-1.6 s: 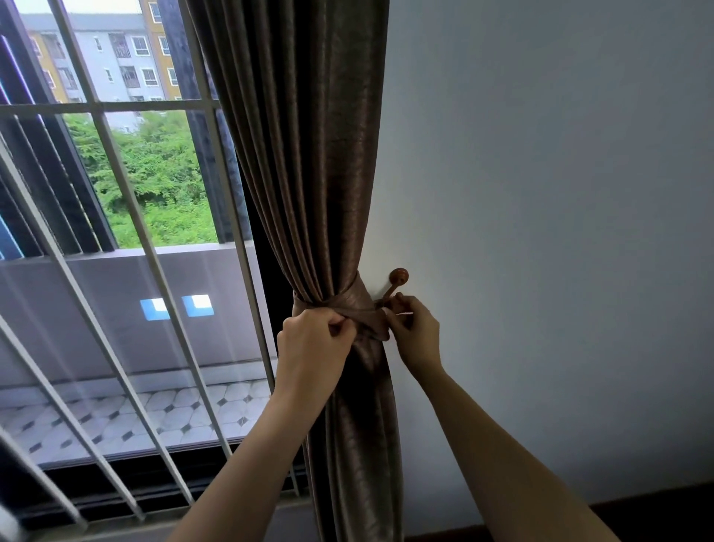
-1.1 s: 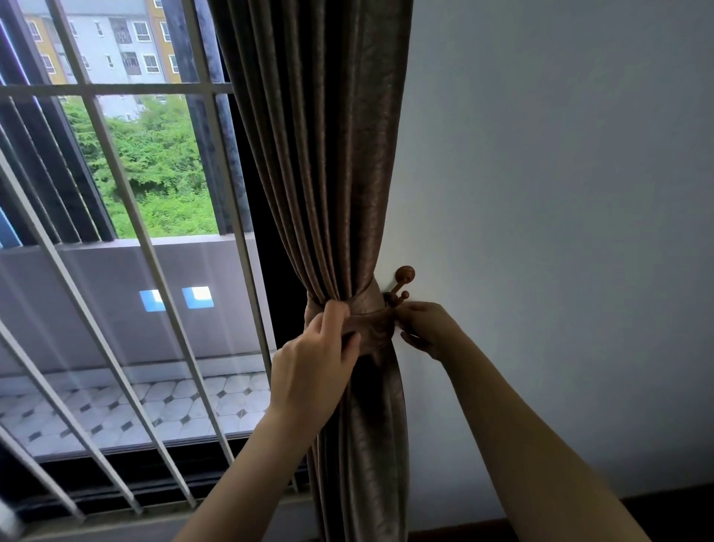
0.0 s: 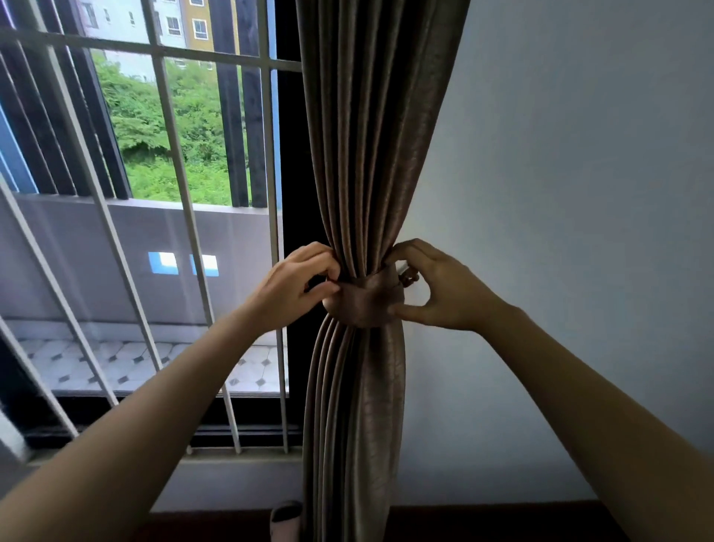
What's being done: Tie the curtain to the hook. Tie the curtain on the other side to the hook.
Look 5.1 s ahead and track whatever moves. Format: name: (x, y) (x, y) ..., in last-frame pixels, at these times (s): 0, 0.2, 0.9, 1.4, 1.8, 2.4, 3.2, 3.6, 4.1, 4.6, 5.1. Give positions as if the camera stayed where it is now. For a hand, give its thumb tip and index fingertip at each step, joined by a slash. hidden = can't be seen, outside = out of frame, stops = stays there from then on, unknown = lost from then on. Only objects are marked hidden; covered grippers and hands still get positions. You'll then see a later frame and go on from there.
brown pleated curtain: (364, 207) (364, 209) (384, 230) (386, 252) (378, 243) (383, 253) (318, 283) hidden hidden hidden hidden
brown fabric tieback strap: (364, 303) (359, 302) (378, 313) (379, 314) (379, 314) (379, 314) hidden hidden hidden hidden hidden
left hand: (336, 279)/(333, 275) (328, 266)/(330, 266) (344, 303)/(352, 312) (345, 316)/(352, 326) (333, 362)/(341, 353) (317, 355)/(312, 349) outside outside unknown
right hand: (389, 304)/(385, 263) (378, 287)/(376, 265) (406, 307)/(388, 309) (426, 312)/(409, 325) (371, 366)/(378, 359) (378, 363)/(389, 354) outside/(11, 256) outside outside unknown

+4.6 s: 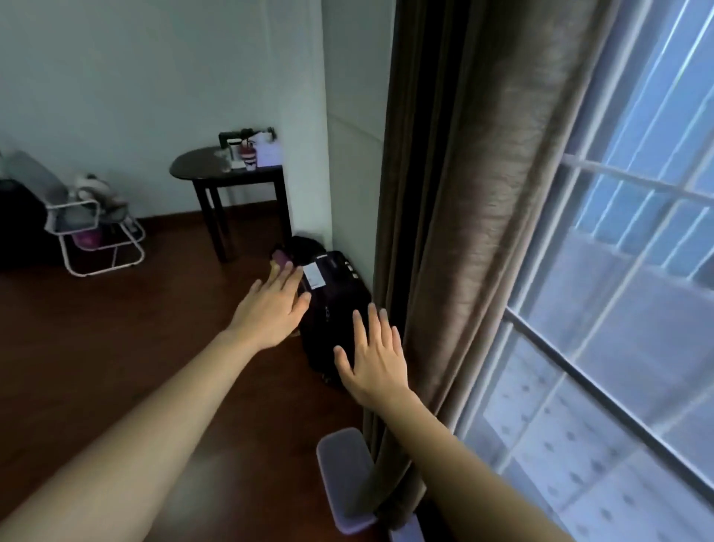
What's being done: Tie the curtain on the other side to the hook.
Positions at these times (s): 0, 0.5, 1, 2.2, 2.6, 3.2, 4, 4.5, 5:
brown pleated curtain: (457, 224) (457, 224) (464, 214) (472, 236) (465, 235) (469, 232) (485, 235) stops
left hand: (308, 287)/(300, 259) (356, 221)/(365, 200) (393, 201)/(406, 182) (379, 244)/(376, 246) (382, 248)/(365, 240) (384, 239)/(377, 236) (391, 250)/(377, 243) (391, 243)/(388, 243) (396, 242)/(392, 242)
right hand: (339, 341)/(359, 303) (335, 270)/(366, 257) (367, 245)/(400, 231) (353, 299)/(381, 279) (350, 296)/(375, 277) (384, 280)/(412, 259) (358, 304)/(386, 285) (411, 262)/(447, 256) (375, 295)/(401, 275)

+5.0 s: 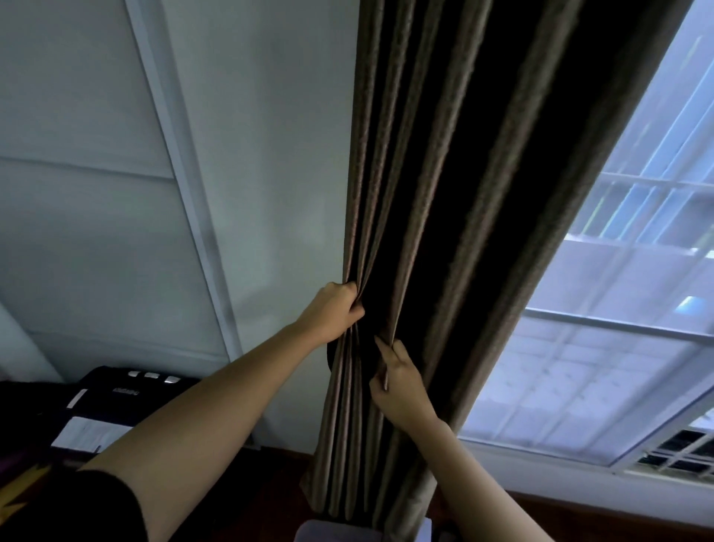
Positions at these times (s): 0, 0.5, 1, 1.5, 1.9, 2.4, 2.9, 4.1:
brown pleated curtain: (435, 246) (442, 245) (449, 248) (446, 250) (441, 249) (450, 253) (443, 252) (410, 248)
left hand: (362, 305)/(352, 308) (373, 313)/(362, 319) (393, 325)/(374, 329) (390, 316)/(369, 316) (383, 316)/(375, 322) (397, 321)/(385, 328) (390, 312)/(375, 314) (406, 321)/(390, 323)
right hand: (375, 379)/(376, 336) (354, 406)/(359, 355) (361, 404)/(361, 352) (431, 292)/(480, 278) (400, 360)/(395, 340) (388, 367)/(389, 337) (427, 364)/(469, 340) (364, 378)/(382, 329)

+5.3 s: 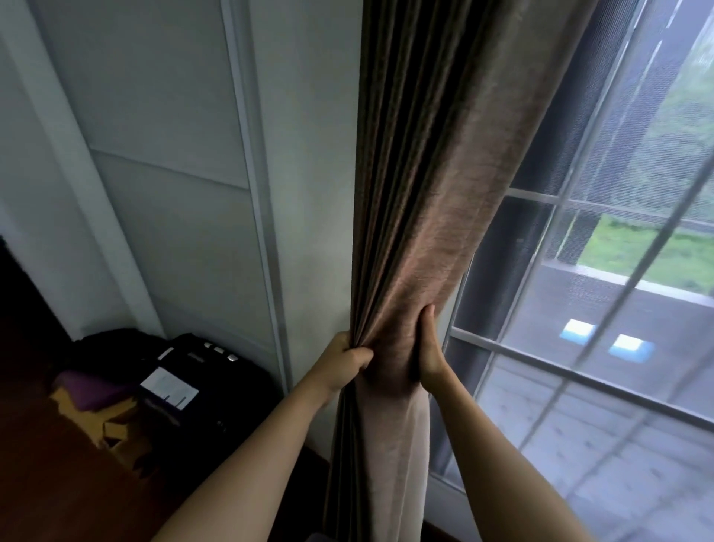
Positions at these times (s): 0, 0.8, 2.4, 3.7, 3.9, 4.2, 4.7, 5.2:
brown pleated curtain: (413, 257) (394, 255) (365, 258) (337, 242) (367, 246) (424, 256) (448, 259) (449, 253)
brown fabric tieback strap: hidden hidden (377, 348) (428, 384) (457, 390) (466, 380) (432, 352) (408, 354)
left hand: (366, 363)/(360, 361) (361, 322)/(355, 333) (383, 336)/(377, 311) (356, 284)/(349, 262) (382, 292)/(376, 271) (435, 311)/(421, 287) (458, 322)/(444, 302) (455, 324)/(445, 310)
right hand: (426, 293)/(406, 290) (413, 324)/(396, 313) (357, 349)/(347, 346) (414, 359)/(418, 362) (434, 356)/(445, 365) (445, 352)/(455, 354) (410, 359)/(420, 347) (412, 342)/(437, 340)

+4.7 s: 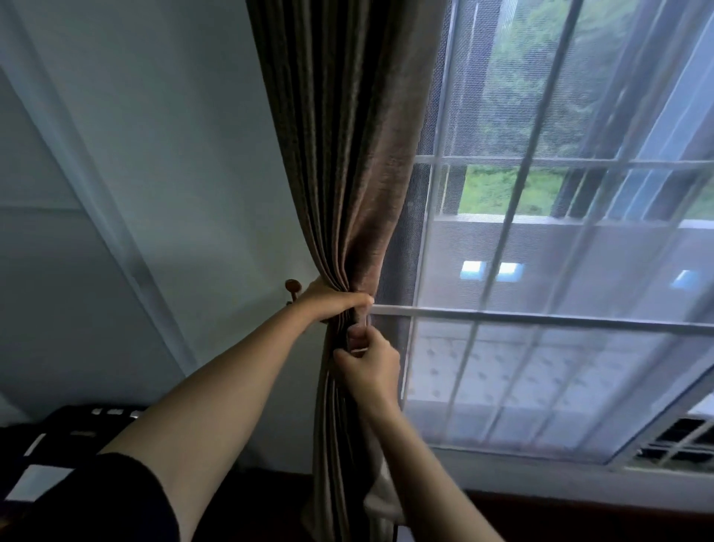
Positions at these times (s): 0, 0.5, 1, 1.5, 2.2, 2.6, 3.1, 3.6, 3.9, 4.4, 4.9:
brown pleated curtain: (348, 240) (347, 235) (341, 228) (348, 234) (370, 234) (368, 233) (353, 248) (369, 244) (371, 246) (366, 248) (360, 253)
brown fabric tieback strap: (357, 339) (334, 347) (305, 341) (319, 345) (323, 342) (325, 339) (336, 355) (342, 362) (345, 359) (367, 345) (368, 349)
left hand: (374, 301)/(356, 284) (371, 306)/(358, 292) (355, 298)/(353, 270) (324, 330)/(328, 313) (311, 334)/(292, 328) (301, 299)/(307, 298) (325, 300)/(336, 304) (332, 315)/(345, 311) (325, 322)/(339, 320) (329, 317)/(344, 315) (326, 325)/(332, 331)
right hand: (337, 354)/(343, 339) (335, 336)/(358, 325) (327, 321)/(355, 314) (325, 338)/(348, 305) (335, 292)/(370, 266) (332, 308)/(364, 282) (358, 339)/(364, 301) (368, 329)/(355, 314) (364, 327)/(377, 328) (431, 353)/(406, 346) (420, 386)/(412, 384)

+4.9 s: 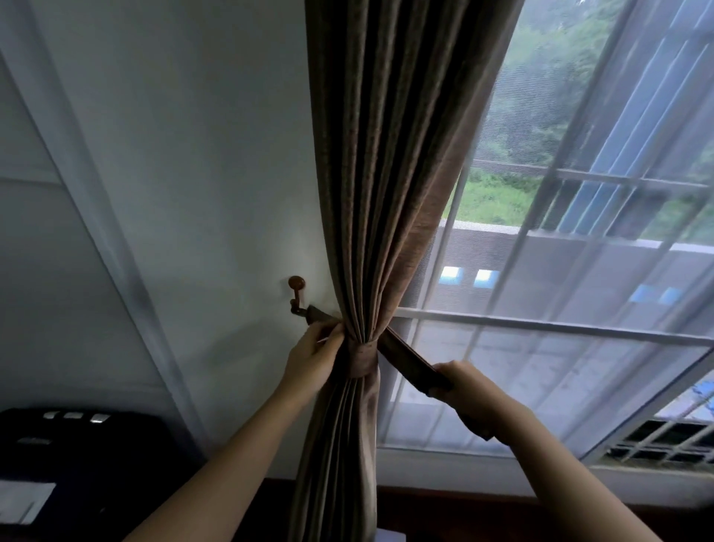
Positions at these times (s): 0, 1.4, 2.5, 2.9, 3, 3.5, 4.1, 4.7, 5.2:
brown pleated curtain: (374, 251) (381, 254) (379, 247) (376, 253) (377, 254) (380, 264) (363, 279) (339, 300) (345, 299)
brown fabric tieback strap: (382, 351) (348, 347) (332, 341) (340, 342) (340, 343) (344, 343) (350, 340) (325, 341) (325, 341)
left hand: (342, 325)/(347, 331) (332, 343)/(340, 340) (303, 310)/(299, 322) (302, 317)/(303, 313) (295, 318)/(305, 306) (299, 342)/(301, 337) (328, 340)/(330, 339) (305, 382)/(314, 372) (306, 380)/(311, 382)
right hand: (432, 390)/(423, 388) (354, 318)/(377, 291) (342, 313)/(367, 290) (343, 349)/(368, 316) (348, 357)/(370, 327) (379, 353)/(366, 355) (374, 342)/(368, 343) (336, 360)/(310, 376) (352, 360)/(331, 366)

